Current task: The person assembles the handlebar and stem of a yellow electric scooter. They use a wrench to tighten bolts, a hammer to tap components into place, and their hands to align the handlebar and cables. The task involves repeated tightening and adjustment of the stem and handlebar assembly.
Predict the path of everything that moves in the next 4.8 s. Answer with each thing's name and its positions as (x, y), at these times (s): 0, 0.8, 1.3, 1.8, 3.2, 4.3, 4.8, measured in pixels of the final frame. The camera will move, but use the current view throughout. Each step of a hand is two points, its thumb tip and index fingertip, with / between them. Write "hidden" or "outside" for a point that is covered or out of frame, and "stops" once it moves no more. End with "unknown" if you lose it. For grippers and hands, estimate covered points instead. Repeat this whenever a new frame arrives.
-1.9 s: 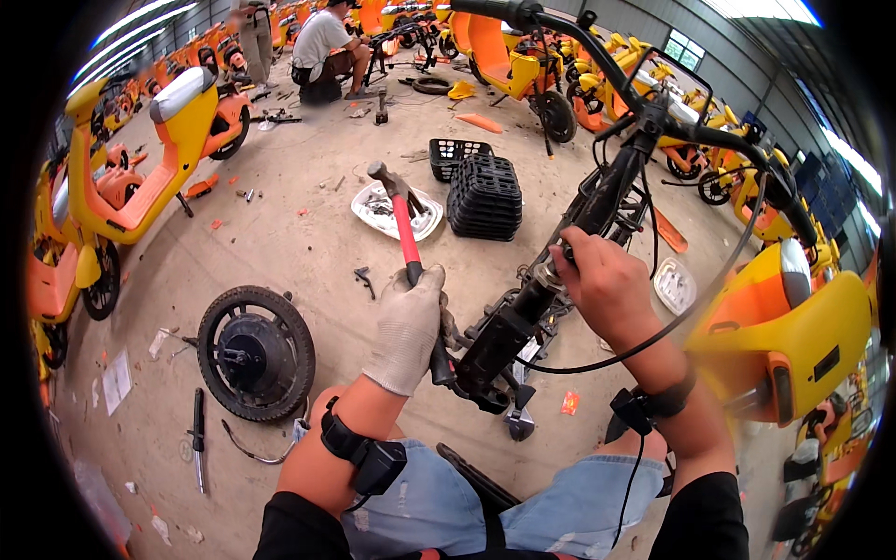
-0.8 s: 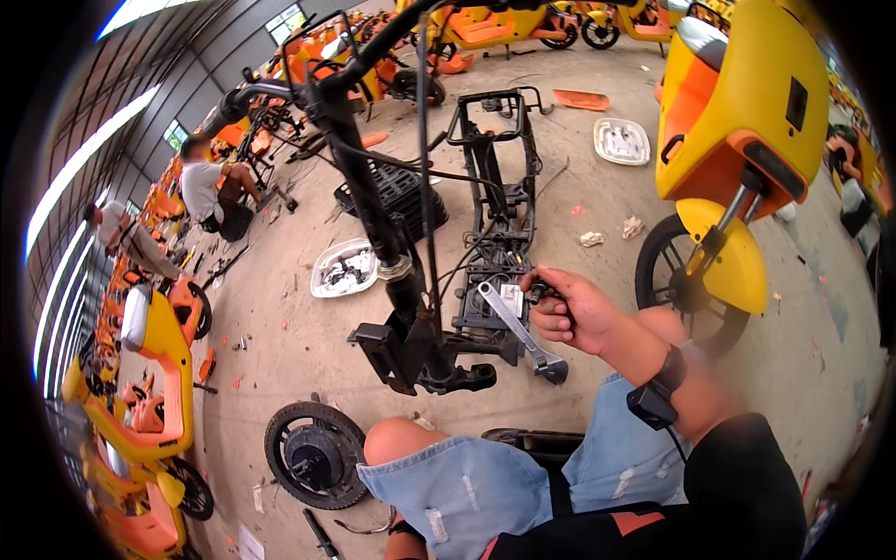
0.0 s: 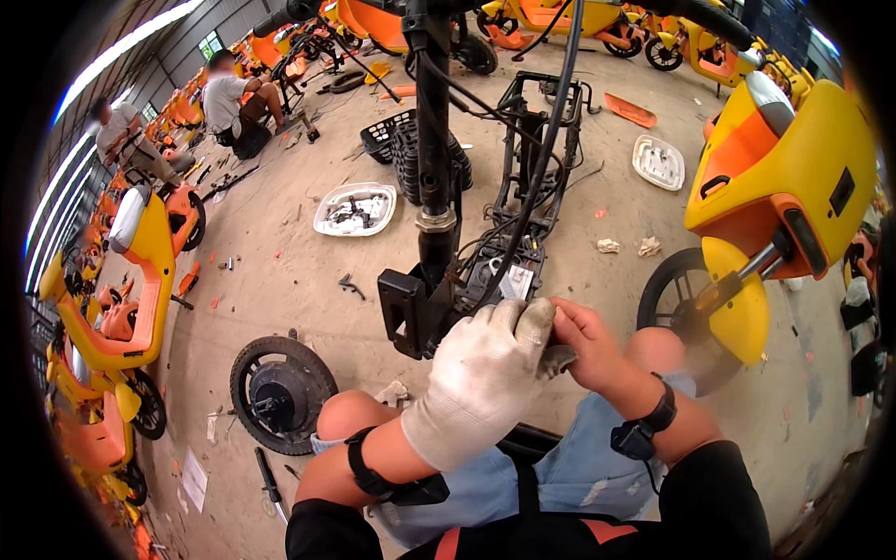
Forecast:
dark hex key: (559, 358) (562, 341) (534, 353) (575, 371) hidden (448, 140) hidden
black stem bolt: hidden (521, 356) (509, 367) (525, 373) (363, 267) (369, 170) (362, 170)
left hand: (551, 348)/(543, 306) (535, 357)/(530, 326) (525, 371)/(518, 345) (538, 378)/(527, 339) (345, 237)/(367, 225) (377, 165)/(371, 169) (409, 225)/(395, 210)
right hand: (552, 306)/(524, 322) (538, 338)/(541, 321) (532, 357)/(551, 344) (546, 370)/(572, 352) (500, 193)/(526, 203) (437, 140)/(430, 169) (430, 154)/(426, 175)

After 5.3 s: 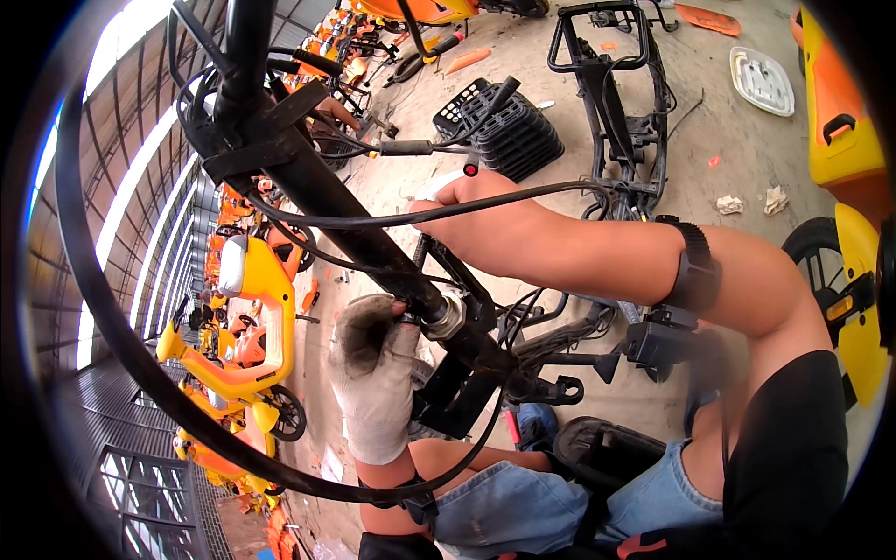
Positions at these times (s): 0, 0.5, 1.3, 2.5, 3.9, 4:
black handlebar and stem assembly: (322, 196) (322, 196) (322, 196) (322, 196) (392, 200) (396, 202)
black stem bolt: (331, 286) (329, 283) (291, 243) (250, 336) hidden hidden
left hand: (414, 324)/(392, 305) (321, 287)/(323, 273) (274, 242)/(274, 235) (192, 297)/(220, 288) (439, 304)/(447, 287) (440, 305)/(448, 287)
right hand: (410, 219)/(437, 241) (408, 215)/(452, 239) (428, 222)/(443, 232) (394, 226)/(415, 252) (438, 168)/(433, 169) (435, 179)/(432, 179)

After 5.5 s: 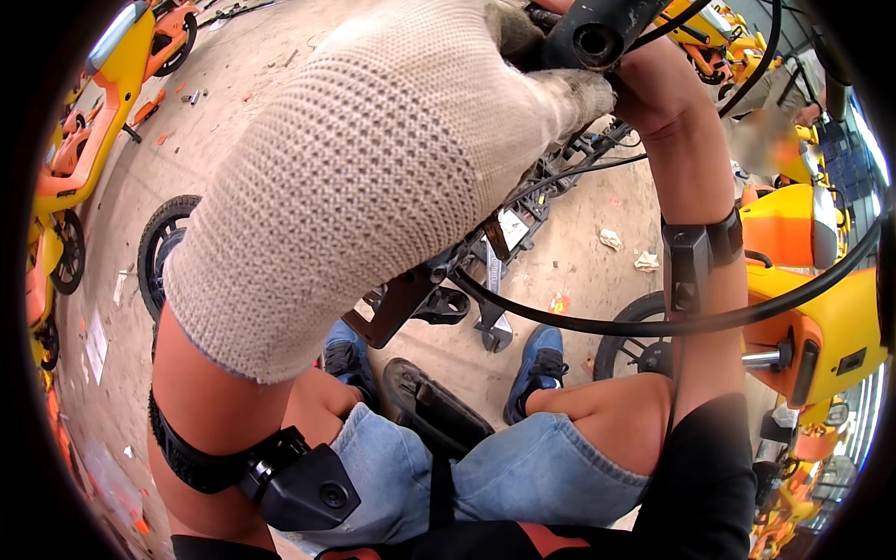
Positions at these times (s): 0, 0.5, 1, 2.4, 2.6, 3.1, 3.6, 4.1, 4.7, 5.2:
black handlebar and stem assembly: (610, 20) (620, 27) (621, 28) (595, 22) (599, 20) (588, 13) (611, 30) (611, 42) (572, 41) (578, 36)
left hand: (630, 117)/(579, 102) (630, 111)/(583, 97) (622, 106)/(570, 90) (581, 114)/(521, 93) (587, 112)/(525, 91) outside unknown
right hand: (555, 20)/(525, 15) (548, 19)/(524, 22) outside/(530, 21) (561, 16)/(528, 18) (559, 21)/(529, 25) (540, 17)/(514, 47) (548, 27)/(534, 64) (548, 28)/(531, 54) (582, 28)/(581, 42) (587, 48)/(580, 47)

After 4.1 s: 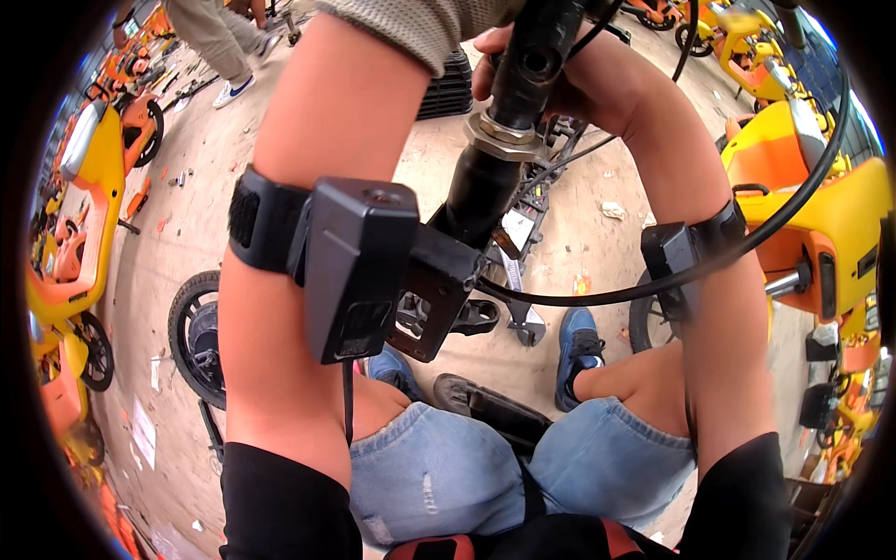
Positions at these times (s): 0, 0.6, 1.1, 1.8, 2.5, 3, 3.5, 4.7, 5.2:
black handlebar and stem assembly: (546, 31) (533, 50) (535, 42) (539, 23) (550, 26) (545, 32) (546, 29) (546, 21) (546, 38)
right hand: (484, 42)/(477, 70) (517, 24)/(520, 38) (527, 41)/(520, 44) (524, 27)/(522, 33) (516, 23)/(503, 32) (552, 31)/(542, 48) (564, 238)/(555, 249) (468, 351)/(487, 314) (465, 352)/(499, 327)

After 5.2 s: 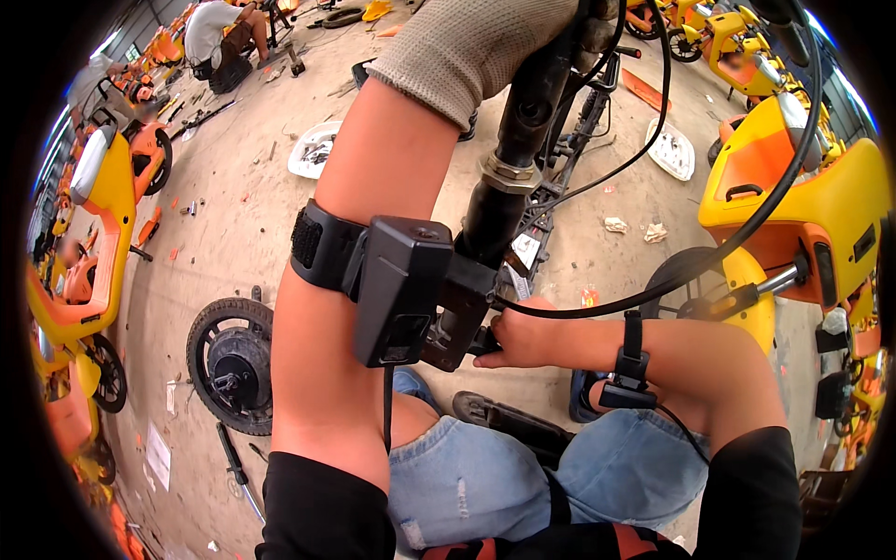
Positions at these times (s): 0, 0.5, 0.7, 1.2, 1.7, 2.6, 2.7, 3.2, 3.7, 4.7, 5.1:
black handlebar and stem assembly: (542, 77) (543, 82) (537, 77) (539, 68) (538, 67) (531, 55) (543, 69) (536, 68) (527, 71) (526, 92) (520, 92)
right hand: (482, 367)/(513, 341) (479, 369)/(515, 341) (477, 371)/(513, 342) (485, 365)/(502, 334) (485, 361)/(499, 329) (562, 162)/(551, 173) (568, 135)/(549, 138) (551, 61)/(541, 71) (514, 57)/(515, 59) (493, 57)/(504, 75) (489, 60)/(501, 81)

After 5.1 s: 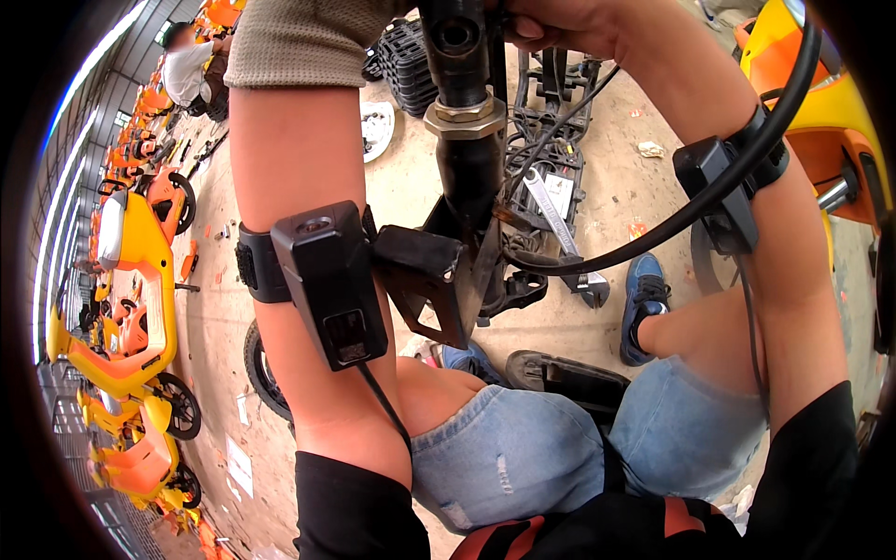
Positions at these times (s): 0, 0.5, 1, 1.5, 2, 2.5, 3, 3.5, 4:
black handlebar and stem assembly: (454, 22) (455, 26) (470, 21) outside (461, 1) (456, 10) (465, 3) outside outside
right hand: (429, 4)/(452, 19) outside/(456, 20) (453, 3)/(456, 15) (457, 3)/(458, 17) (476, 10)/(478, 23) (447, 2)/(448, 17) outside/(449, 13) outside/(455, 12) (425, 5)/(434, 25)

